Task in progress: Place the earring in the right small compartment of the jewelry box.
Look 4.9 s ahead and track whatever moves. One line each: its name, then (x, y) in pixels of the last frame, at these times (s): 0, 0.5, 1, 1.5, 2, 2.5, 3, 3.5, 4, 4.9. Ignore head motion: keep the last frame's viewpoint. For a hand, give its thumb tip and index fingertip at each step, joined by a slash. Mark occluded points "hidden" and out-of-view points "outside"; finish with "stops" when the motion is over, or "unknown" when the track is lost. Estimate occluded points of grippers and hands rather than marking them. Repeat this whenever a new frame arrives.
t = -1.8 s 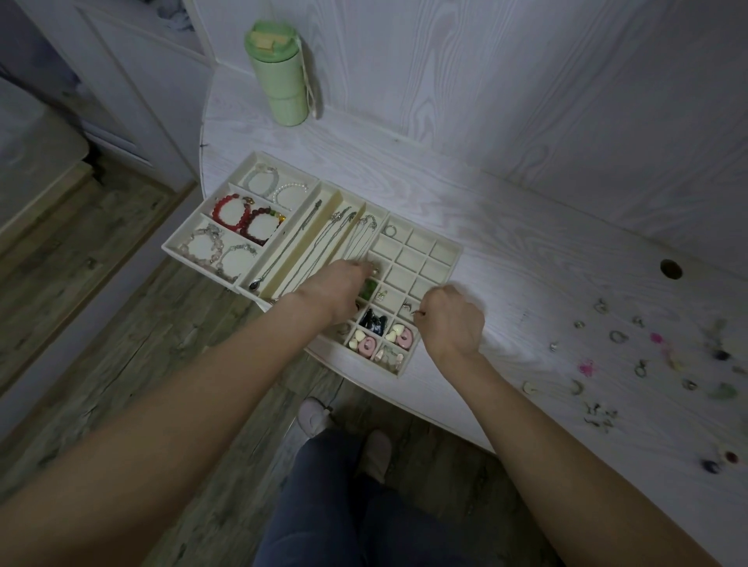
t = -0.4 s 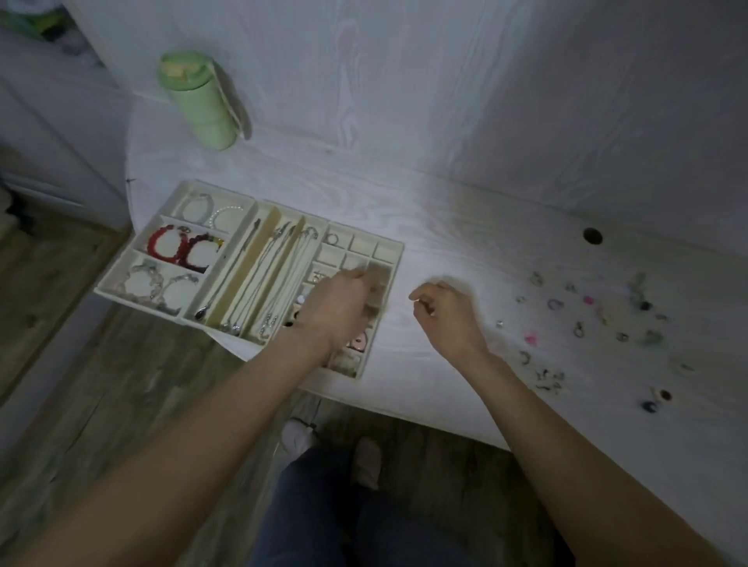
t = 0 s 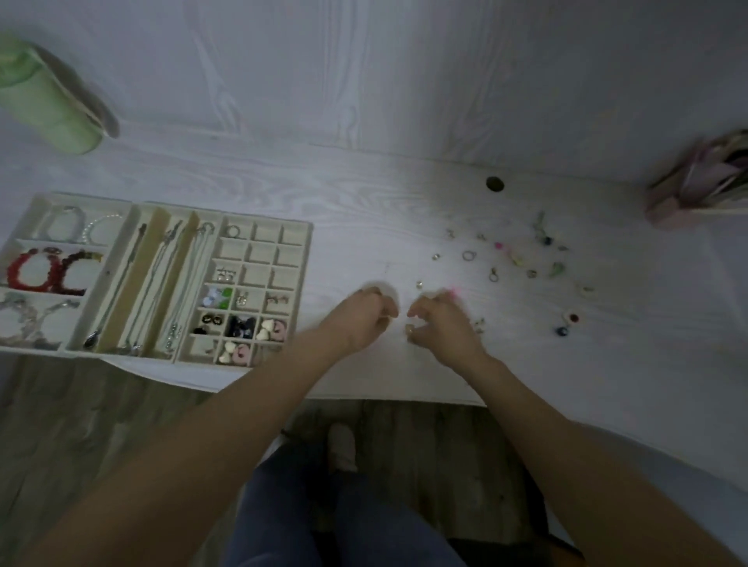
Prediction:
curved silver earring: (409, 332) (409, 313) (338, 277) (213, 306) (213, 323) (220, 324) (209, 325) (207, 349) stops
curved silver earring: (446, 313) (446, 313) (446, 313) (446, 313) (446, 313) (446, 313) (446, 313) (446, 313) (443, 308) (438, 299)
left hand: (384, 314)/(392, 309) (398, 314)/(406, 313) (318, 278)/(332, 278) (167, 313)/(201, 278) (135, 336)/(192, 299) (140, 338)/(190, 300) (145, 340)/(193, 306) (156, 329)/(188, 311) (326, 283)/(338, 280) (422, 301)/(433, 292)
right hand: (408, 335)/(407, 315) (415, 316)/(413, 313) (341, 271)/(338, 275) (215, 307)/(211, 308) (219, 319)/(217, 319) (227, 322)/(228, 330) (222, 325)/(219, 334) (217, 314)/(220, 337) (392, 300)/(390, 290) (438, 300)/(436, 289)

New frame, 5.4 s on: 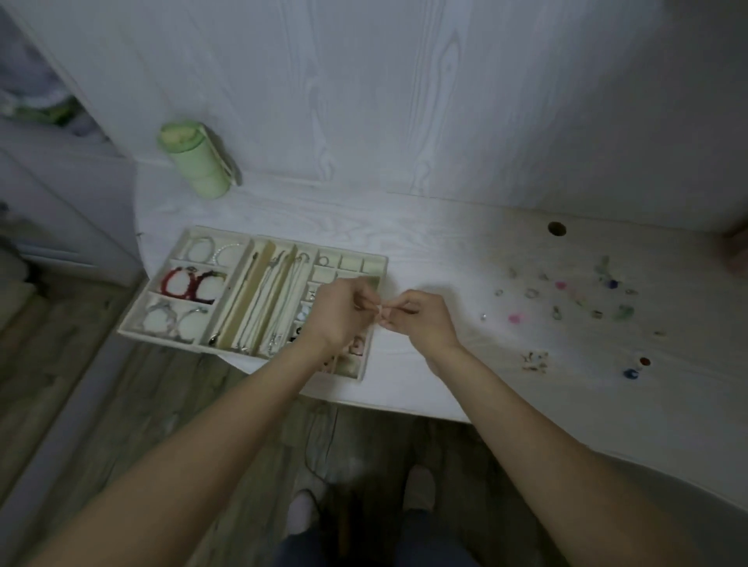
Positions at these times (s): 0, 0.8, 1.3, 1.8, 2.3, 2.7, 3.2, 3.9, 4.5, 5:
curved silver earring: (380, 311) (272, 335) (297, 348) (299, 353) (270, 348) (277, 353) (278, 351) (279, 355) (287, 356) (294, 357)
left hand: (371, 313)/(376, 303) (263, 336)/(267, 326) (286, 348)/(292, 344) (295, 351)/(295, 346) (253, 347)/(270, 325) (255, 354)/(275, 334) (255, 355)/(276, 335) (255, 357)/(274, 339) (328, 301)/(341, 297) (508, 306)/(505, 291)
right hand: (383, 316)/(382, 313) (276, 339)/(275, 338) (295, 344)/(292, 347) (302, 331)/(297, 337) (288, 346)/(290, 349) (288, 352)/(289, 348) (288, 342)/(282, 347) (286, 358)/(281, 353) (378, 301)/(375, 299) (548, 305)/(553, 282)

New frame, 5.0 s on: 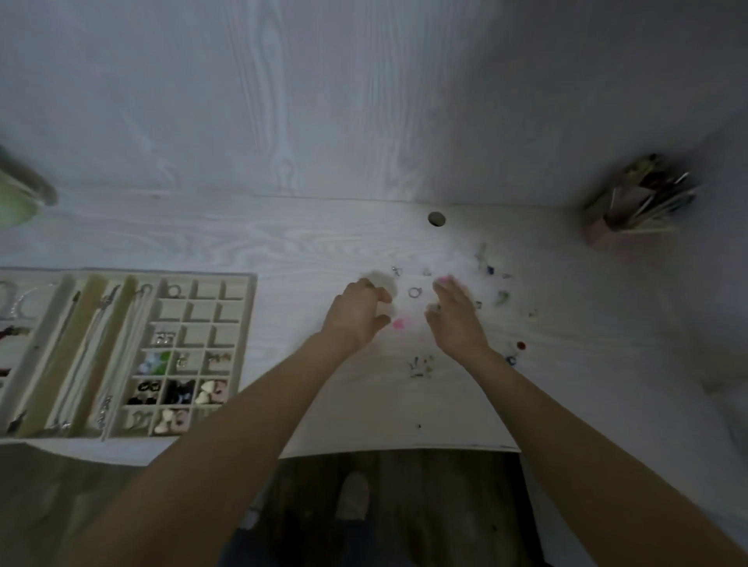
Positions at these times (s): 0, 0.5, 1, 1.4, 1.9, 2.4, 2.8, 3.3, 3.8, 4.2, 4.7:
pink flower earring: (399, 324) (405, 315) (380, 308) (355, 302) (316, 291) (196, 303) (180, 328) (188, 335) stops
pink flower earring: (445, 281) (443, 283) (439, 285) (418, 311) (341, 306) (217, 296) (213, 308) (213, 318) hidden hidden hidden
left hand: (389, 316)/(387, 299) (412, 314)/(401, 296) (405, 293)/(399, 295) (395, 287)/(393, 288) (319, 292)/(318, 277) (193, 309)/(189, 304) (169, 330)/(172, 325) (181, 321)/(185, 320) (176, 324)/(181, 321) (179, 318)/(178, 304) (181, 320)/(179, 303)
right hand: (431, 306)/(436, 280) (449, 284)/(451, 275) (426, 283)/(433, 286) (407, 300)/(404, 291) (322, 287)/(310, 289) (198, 305)/(201, 296) (194, 323)/(193, 320) (209, 325)/(199, 329) (215, 322)/(204, 328) (210, 324)/(206, 327) (208, 329)/(198, 328)

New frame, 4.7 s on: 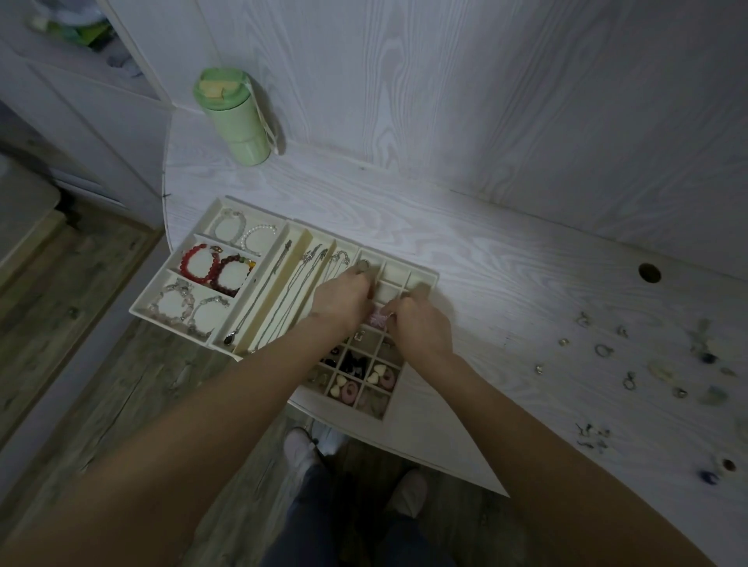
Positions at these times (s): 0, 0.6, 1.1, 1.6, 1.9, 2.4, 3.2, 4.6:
pink flower earring: hidden hidden hidden (414, 301) (406, 307) (388, 308) (380, 314) (381, 317)
left hand: (371, 298)/(372, 281) (349, 316)/(374, 304) (350, 319)/(368, 309) (365, 319)/(381, 311) (371, 308)/(387, 294) (383, 300)/(390, 295) (365, 311)/(365, 311) (370, 308)/(358, 300)
right hand: (394, 315)/(382, 310) (402, 322)/(386, 310) (397, 314)/(384, 305) (412, 304)/(398, 297) (400, 303)/(389, 292) (382, 310)/(388, 298) (387, 311)/(378, 311) (399, 324)/(389, 313)

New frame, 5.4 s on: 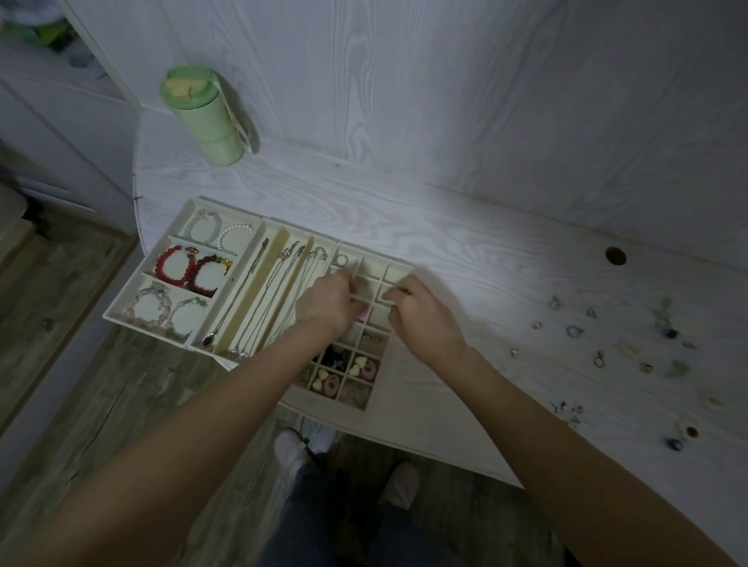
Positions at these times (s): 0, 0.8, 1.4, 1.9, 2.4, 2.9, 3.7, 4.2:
small silver stud earring: (514, 352) (514, 352) (500, 343) (439, 317) (363, 311) hidden hidden hidden
small gold stud earring: (538, 325) (545, 326) (530, 344) (456, 323) (373, 320) (355, 316) (371, 339) (369, 341)
left hand: (359, 297)/(352, 287) (526, 366)/(516, 330) (502, 331)/(500, 333) (441, 319)/(438, 307) (365, 321)/(367, 298) (353, 313)/(342, 280) (323, 331)/(345, 307) (306, 340)/(342, 296)
right hand: (397, 306)/(385, 295) (540, 335)/(528, 315) (533, 346)/(522, 340) (455, 318)/(448, 319) (374, 322)/(372, 318) (351, 318)/(355, 317) (375, 339)/(371, 342) (381, 340)/(371, 342)

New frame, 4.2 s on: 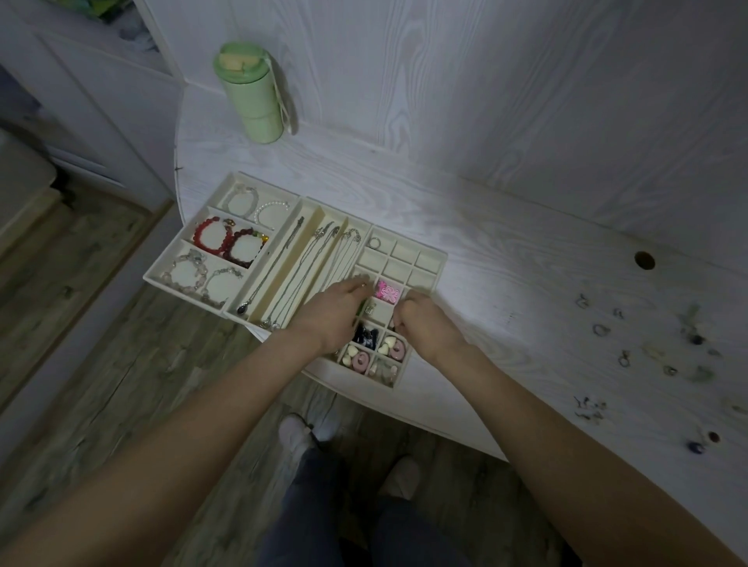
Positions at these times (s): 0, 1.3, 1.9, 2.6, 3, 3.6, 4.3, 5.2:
small silver stud earring: hidden hidden hidden (395, 298) (399, 302) (400, 310) (405, 325) (405, 323)
left hand: (340, 315)/(377, 275) (344, 319)/(369, 279) (336, 314)/(369, 280) (393, 303)/(400, 298) (393, 302)/(400, 302) (397, 314)/(400, 315) (352, 295)/(364, 287) (340, 301)/(361, 282)
right hand: (409, 324)/(398, 325) (414, 326)/(403, 333) (412, 317)/(403, 314) (399, 302)/(398, 297) (400, 298)/(399, 297) (404, 308)/(404, 310) (413, 325)/(405, 336) (424, 320)/(415, 326)

